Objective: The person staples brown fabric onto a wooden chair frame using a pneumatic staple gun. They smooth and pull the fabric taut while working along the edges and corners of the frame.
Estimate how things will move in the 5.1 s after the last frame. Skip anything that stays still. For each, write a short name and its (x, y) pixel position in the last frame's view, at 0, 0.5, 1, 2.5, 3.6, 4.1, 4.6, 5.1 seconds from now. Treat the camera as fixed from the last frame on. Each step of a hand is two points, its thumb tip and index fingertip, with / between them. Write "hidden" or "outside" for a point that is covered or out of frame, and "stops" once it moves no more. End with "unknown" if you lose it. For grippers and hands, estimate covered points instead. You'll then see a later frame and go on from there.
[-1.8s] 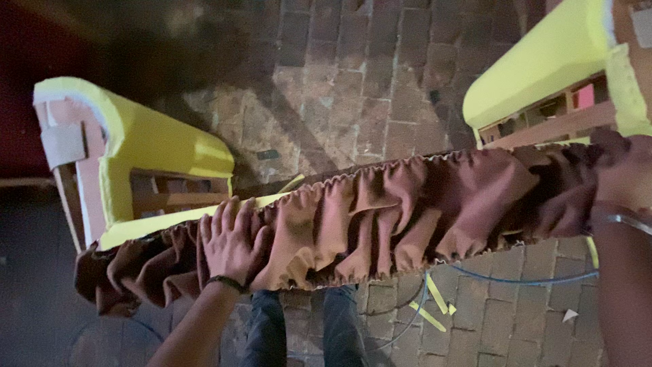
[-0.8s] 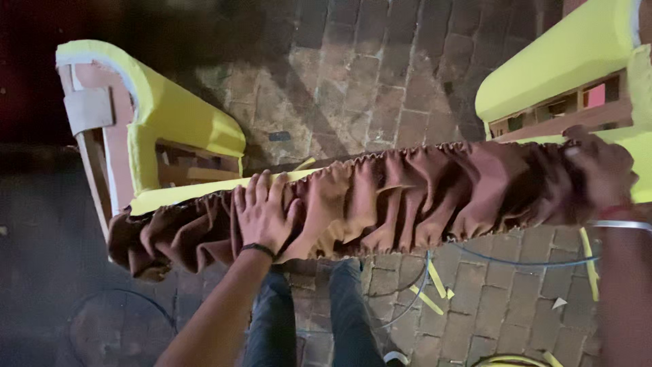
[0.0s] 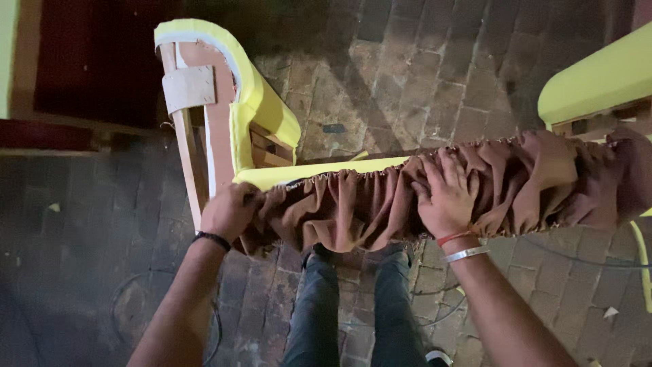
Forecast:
gathered brown fabric strip: (428, 199) (412, 196) (444, 191) (614, 175) (616, 173) (600, 177) (584, 180) (602, 167)
left hand: (255, 194)/(250, 186) (225, 175)/(221, 171) (418, 177)/(420, 158) outside outside outside outside outside
right hand: (416, 186)/(424, 158) (428, 177)/(436, 150) (540, 220)/(539, 220) outside outside outside outside outside

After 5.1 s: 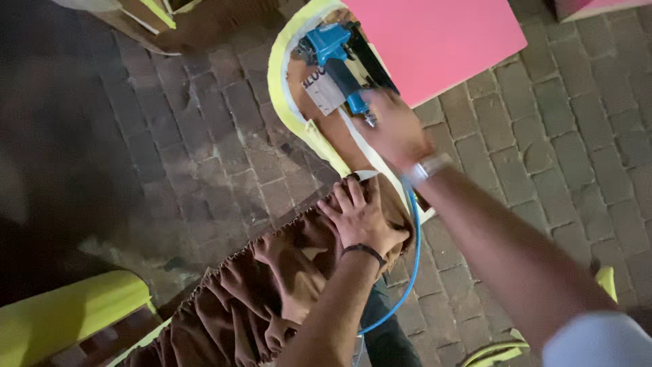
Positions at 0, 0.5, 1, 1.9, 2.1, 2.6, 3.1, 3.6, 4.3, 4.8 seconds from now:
gathered brown fabric strip: (214, 321) (217, 322) (216, 327) (224, 336) (220, 328) (263, 321) (257, 307) (237, 301) (245, 288) (249, 294)
blue pneumatic staple gun with air hose: (344, 66) (424, 116) (424, 193) (455, 244) (454, 258) (394, 285) (382, 285) (339, 310) (284, 341) outside
left hand: (406, 236)/(370, 177) (409, 240)/(374, 183) (404, 235)/(373, 178) (334, 251)/(313, 220) (302, 249)/(284, 227) (314, 197)/(307, 199) (291, 200)/(286, 200) (260, 231)/(254, 223) (206, 268)/(201, 266) (168, 317)/(169, 305)
right hand: (357, 124)/(369, 96) (410, 146)/(411, 118) (429, 216)/(444, 212) (439, 263)/(455, 266) (428, 270)/(441, 276) (364, 273)/(376, 265) (359, 281)/(364, 277) (310, 304)/(314, 299) (262, 344)/(263, 344) outside/(228, 366)

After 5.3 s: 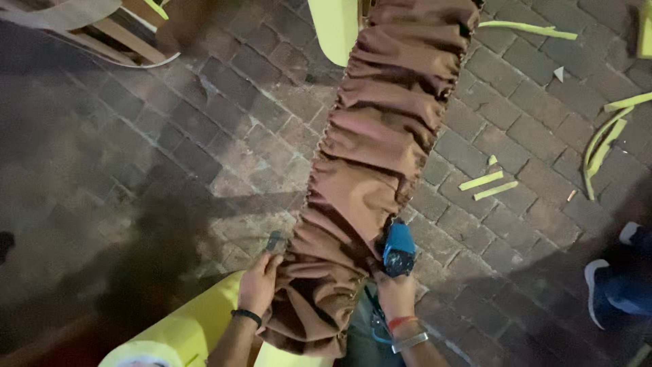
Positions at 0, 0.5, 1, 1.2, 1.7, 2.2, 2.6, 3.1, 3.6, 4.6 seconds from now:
gathered brown fabric strip: (377, 138) (355, 174) (346, 223) (345, 236) (335, 266) (331, 273) (342, 242) (349, 226) (336, 264) (319, 299)
blue pneumatic staple gun with air hose: (398, 253) (370, 294) (367, 358) outside outside outside outside outside outside outside
left hand: (278, 258)/(269, 256) (282, 293)/(272, 282) (257, 343)/(259, 337) (250, 366)/(248, 353) outside/(245, 353) outside/(232, 357) outside/(240, 346) (257, 356)/(266, 335) outside/(250, 366) outside
right hand: (373, 263)/(374, 262) (342, 315)/(350, 307) outside/(346, 363) outside outside outside outside outside outside outside

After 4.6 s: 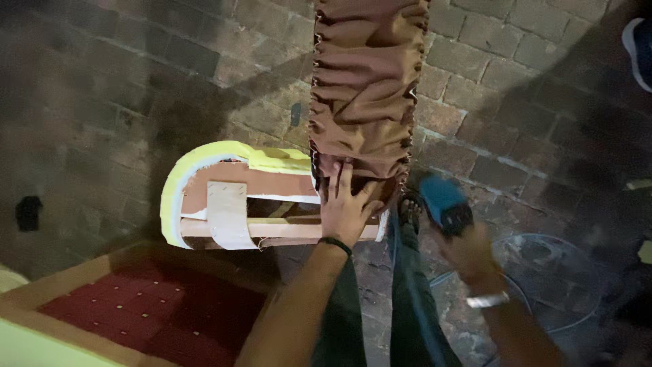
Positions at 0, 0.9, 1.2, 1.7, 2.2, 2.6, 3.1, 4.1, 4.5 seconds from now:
gathered brown fabric strip: (370, 31) (383, 33) (384, 33) (380, 32) (375, 32) outside stops
blue pneumatic staple gun with air hose: (446, 207) (383, 214) (391, 224) (445, 238) (404, 218) (451, 219) outside outside outside
left hand: (380, 204)/(375, 183) (330, 218)/(331, 191) (324, 220)/(328, 194) (383, 229)/(395, 200) (372, 231)/(371, 216) (345, 246)/(350, 234) (424, 231)/(422, 201) (470, 114)/(453, 108) (597, 89)/(584, 83)
right hand: (425, 225)/(435, 220) (386, 235)/(395, 236) (396, 246)/(404, 247) (430, 265)/(447, 262) (409, 243)/(419, 245) (441, 244)/(450, 239) outside outside outside

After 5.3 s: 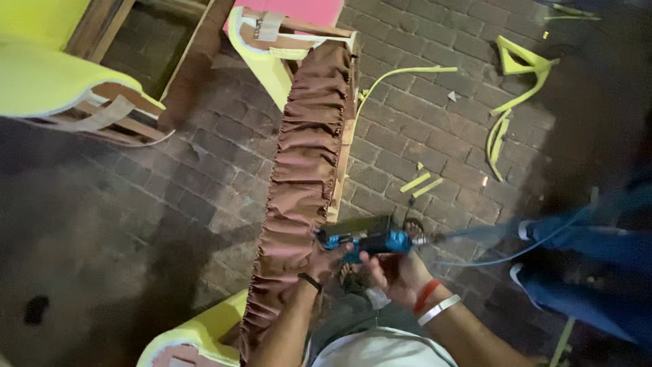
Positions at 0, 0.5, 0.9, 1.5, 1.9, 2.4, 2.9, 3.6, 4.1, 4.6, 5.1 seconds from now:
gathered brown fabric strip: (301, 194) (301, 194) (294, 187) (319, 184) (326, 180) (316, 179) (316, 203) (323, 193) (320, 203) (307, 213) (313, 210)
blue pneumatic staple gun with air hose: (365, 238) (390, 197) (394, 149) (366, 105) (374, 109) (381, 82) (380, 119) (375, 145) (372, 172) (363, 124) (334, 131)
left hand: (353, 240)/(348, 227) (382, 191)/(372, 203) (355, 168)/(349, 174) (295, 107)/(290, 119) (301, 103)/(298, 119) (310, 74)/(310, 84) (305, 106)/(303, 115) (288, 156)/(287, 166) (267, 220)/(272, 230) (283, 274)/(272, 274) (347, 211)/(343, 205)
right hand: (388, 244)/(367, 252) (404, 212)/(393, 190) (397, 164)/(402, 166) (351, 114)/(355, 112) (362, 118)/(365, 116) (369, 96)/(371, 91) (365, 132)/(368, 128) (363, 162)/(367, 156) (362, 188)/(365, 183) (367, 144)/(370, 136) (352, 146)/(353, 130)

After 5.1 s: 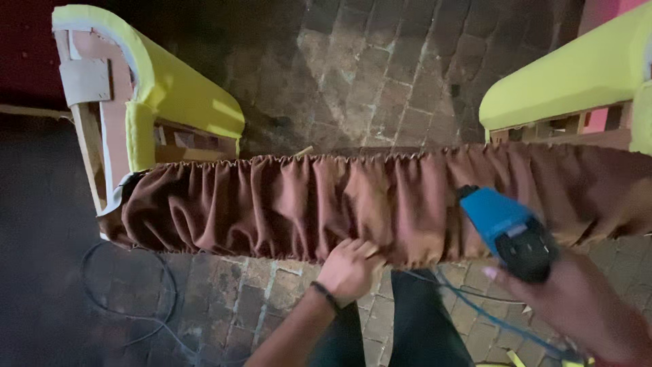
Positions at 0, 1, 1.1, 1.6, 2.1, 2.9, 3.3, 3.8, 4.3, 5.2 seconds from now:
gathered brown fabric strip: (367, 207) (384, 221) (371, 223) (354, 236) (350, 235) (329, 238) (320, 232) (320, 237) (314, 233) (329, 234)
blue pneumatic staple gun with air hose: (511, 240) (475, 192) (461, 184) (441, 165) (430, 169) (398, 167) (372, 168) (352, 168) (326, 168) (301, 163)
left hand: (377, 265)/(384, 254) (386, 171)/(379, 169) (387, 169)/(385, 167) (383, 180)/(385, 176) (360, 190)/(354, 184) (309, 190)/(313, 181) (307, 185)/(306, 184) (278, 188)/(280, 182) (276, 181)/(272, 183) (244, 184)/(245, 181)
right hand: (493, 279)/(518, 272) (462, 195)/(469, 209) (449, 187)/(462, 201) (423, 167)/(437, 171) (417, 176)/(427, 180) (386, 169)/(387, 180) (362, 169)/(365, 179) (341, 169)/(346, 178) (316, 168)/(320, 177) (292, 164)/(297, 170)

